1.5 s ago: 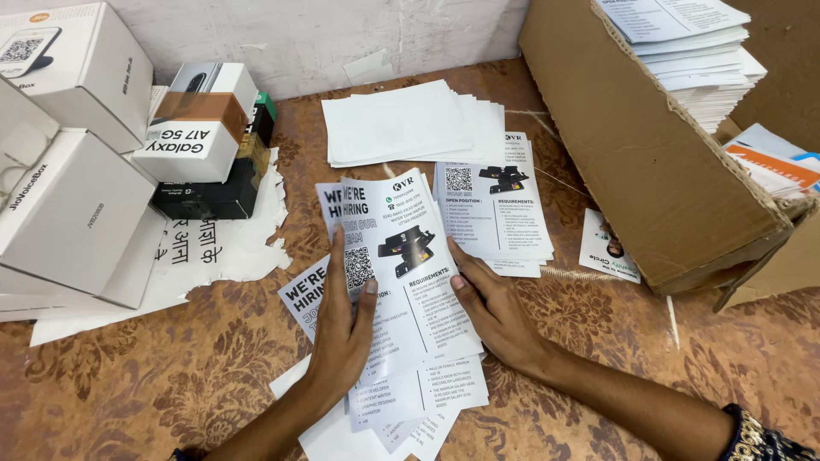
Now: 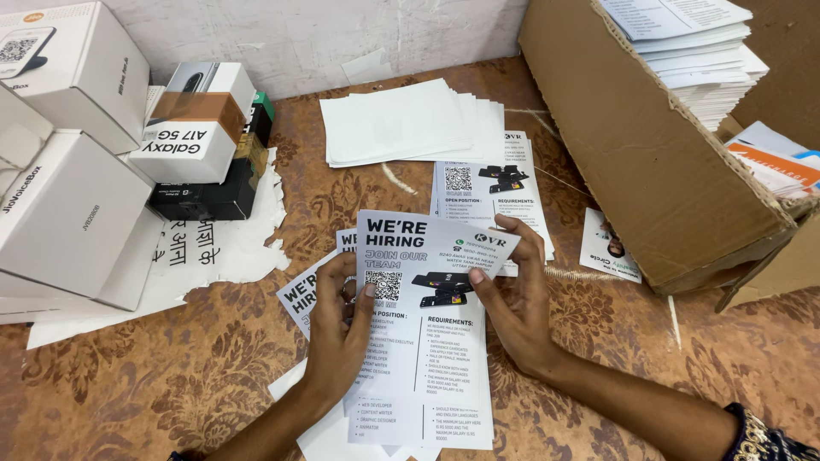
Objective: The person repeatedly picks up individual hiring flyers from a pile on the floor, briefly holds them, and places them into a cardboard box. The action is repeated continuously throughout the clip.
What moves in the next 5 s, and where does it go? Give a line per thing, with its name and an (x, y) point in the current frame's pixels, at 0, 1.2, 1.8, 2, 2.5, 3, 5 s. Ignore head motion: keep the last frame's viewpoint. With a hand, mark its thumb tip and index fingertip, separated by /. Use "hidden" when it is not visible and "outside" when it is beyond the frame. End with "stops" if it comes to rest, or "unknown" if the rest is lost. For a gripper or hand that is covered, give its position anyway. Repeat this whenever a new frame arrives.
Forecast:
bunch of hiring flyers: (423, 327) (447, 290) (453, 268) (407, 225) (583, 29) hidden outside
left hand: (371, 287)/(361, 262) (375, 298)/(388, 272) (370, 299)/(380, 295) (375, 285)/(376, 285) (383, 289)/(390, 270) (392, 293)/(401, 279) (367, 294)/(370, 265)
right hand: (475, 275)/(490, 239) (469, 278)/(468, 257) (465, 277)/(469, 237) (469, 266)/(468, 236) (672, 85)/(661, 59) unknown

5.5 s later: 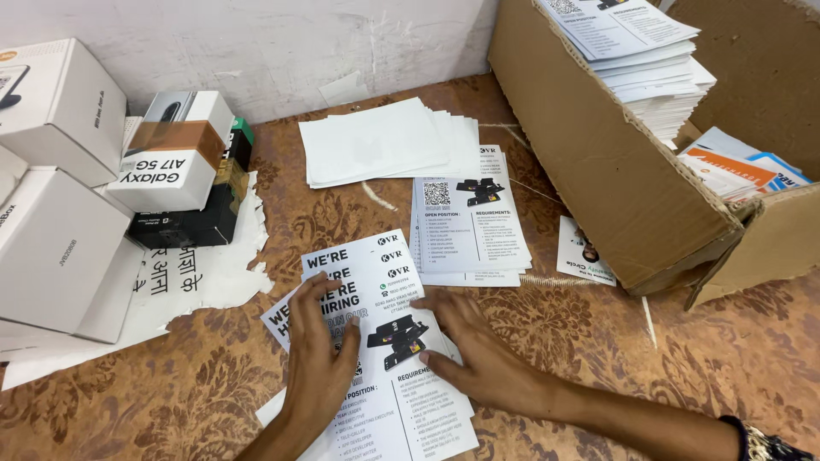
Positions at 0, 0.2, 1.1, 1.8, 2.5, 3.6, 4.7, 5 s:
bunch of hiring flyers: (388, 356) (389, 360) (393, 319) (400, 286) (392, 237) (630, 8) (633, 14) (633, 14)
bunch of hiring flyers: (277, 320) (277, 320) (277, 320) (277, 320) (277, 320) (277, 320) (277, 320) (380, 331)
left hand: (350, 324)/(332, 290) (344, 321)/(327, 285) (354, 325)/(342, 291) (350, 316)/(348, 299) (349, 310)/(356, 302) (367, 316)/(382, 312) (347, 316)/(343, 290) (353, 314)/(346, 285)
right hand: (420, 357)/(416, 300) (430, 324)/(431, 285) (438, 320)/(432, 306) (436, 290)/(427, 282) (420, 297)/(414, 291) (672, 8)/(689, 6) (625, 10)/outside (419, 394)/(421, 312)

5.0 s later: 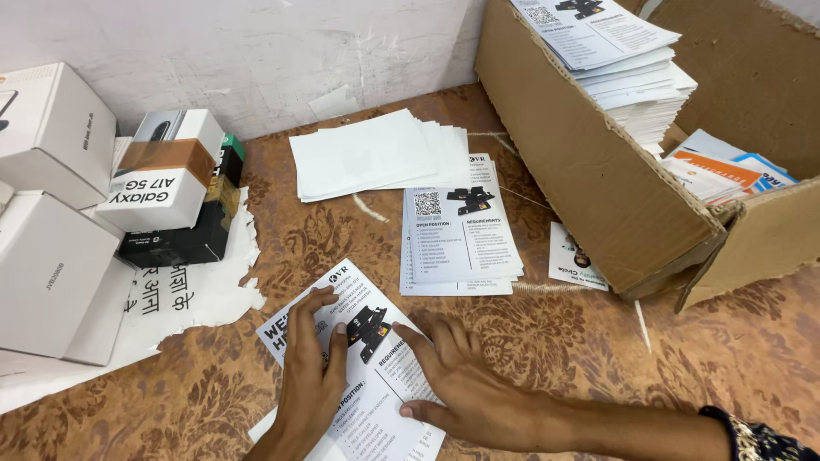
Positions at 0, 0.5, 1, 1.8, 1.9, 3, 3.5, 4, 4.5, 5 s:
bunch of hiring flyers: (363, 346) (371, 267) (275, 267) (339, 321) (343, 308) (353, 319) (353, 313) stops
bunch of hiring flyers: (378, 433) (378, 433) (332, 432) (405, 225) (364, 314) hidden hidden hidden hidden hidden
left hand: (339, 328)/(332, 299) (300, 310)/(281, 271) (264, 289)/(271, 275) (313, 311)/(316, 294) (305, 304)/(311, 284) (330, 302)/(327, 292) (343, 321)/(311, 275) (342, 320)/(305, 277) stops
right hand: (406, 407)/(406, 324) (423, 305)/(426, 262) outside/(370, 402) (440, 313)/(431, 304) (405, 353)/(384, 353) (411, 380)/(369, 366) (404, 384)/(370, 370) (426, 287)/(424, 255) (428, 282)/(423, 260) (430, 287)/(411, 261)

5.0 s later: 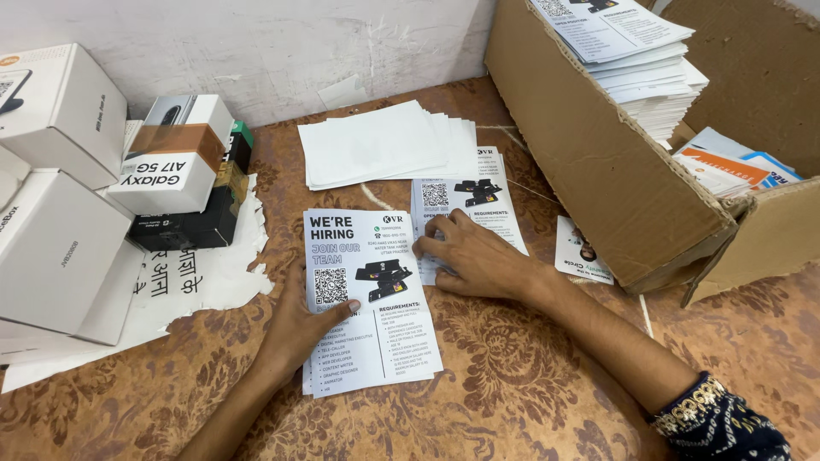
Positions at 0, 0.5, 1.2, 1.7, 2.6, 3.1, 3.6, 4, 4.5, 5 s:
bunch of hiring flyers: (370, 298) (370, 298) (367, 300) (340, 277) (352, 265) (348, 240) (343, 239) (340, 237) outside outside
left hand: (352, 305)/(315, 258) (350, 304)/(316, 256) (331, 289)/(319, 265) (293, 310)/(290, 289) (318, 300)/(311, 278) (323, 289)/(313, 272) (322, 286)/(322, 276) (319, 292)/(318, 269) (329, 289)/(338, 271) (337, 285)/(351, 276)
right hand: (440, 276)/(422, 250) (442, 264)/(431, 243) (357, 387)/(345, 371) (419, 284)/(403, 266) (411, 284)/(401, 265) (409, 288)/(405, 261) (411, 293)/(405, 253) (423, 280)/(426, 223) outside (674, 9)/outside

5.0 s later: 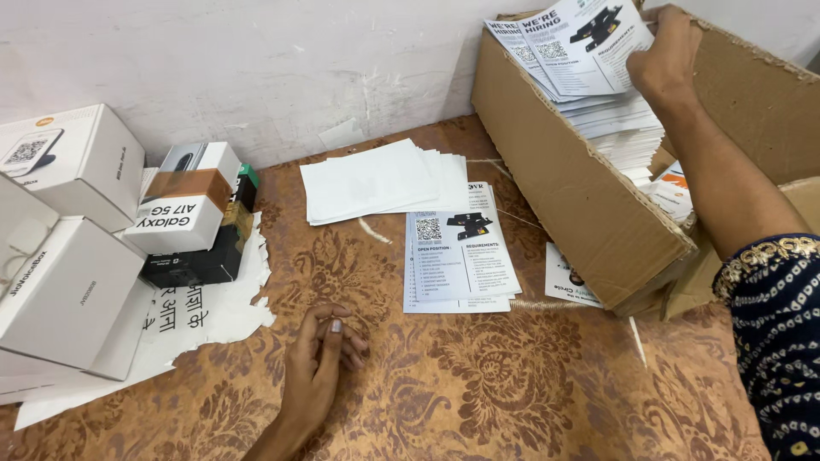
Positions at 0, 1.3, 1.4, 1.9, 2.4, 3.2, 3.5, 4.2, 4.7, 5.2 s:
bunch of hiring flyers: (583, 49) (567, 72) stops
bunch of hiring flyers: (460, 246) (460, 246) (460, 246) (460, 246) (460, 246) (430, 272) (381, 328) (372, 335) (373, 323) (603, 18)
left hand: (336, 324)/(351, 314) (347, 331)/(361, 327) (349, 332)/(365, 327) (352, 335)/(368, 331) (353, 336)/(369, 332) (349, 337)/(365, 313) (365, 354)/(351, 318) (343, 355)/(337, 336) (344, 354)/(327, 324) (356, 346)/(366, 330)
right hand: (649, 55)/(652, 22) (615, 56)/(612, 63) (507, 172)/(497, 162) (436, 318)/(438, 270) (435, 311)/(436, 278) (441, 315)/(448, 325) (404, 379)/(397, 359) (429, 331)/(414, 322) (429, 315)/(417, 292) (652, 21)/outside

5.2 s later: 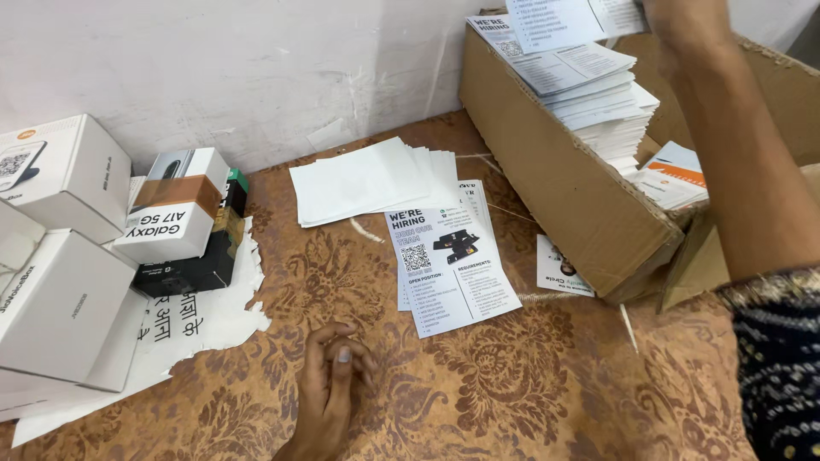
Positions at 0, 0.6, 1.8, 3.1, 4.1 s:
bunch of hiring flyers: (574, 15) (540, 56) (544, 56) (551, 65) (551, 65)
left hand: (344, 347)/(354, 330) (349, 347)/(364, 343) (354, 352)/(370, 350) (397, 326)/(383, 296) (403, 319)/(400, 305)
right hand: (621, 18)/outside (577, 59)/(597, 23) (565, 94)/(566, 64) (458, 314)/(461, 300) (455, 287)/(456, 284)

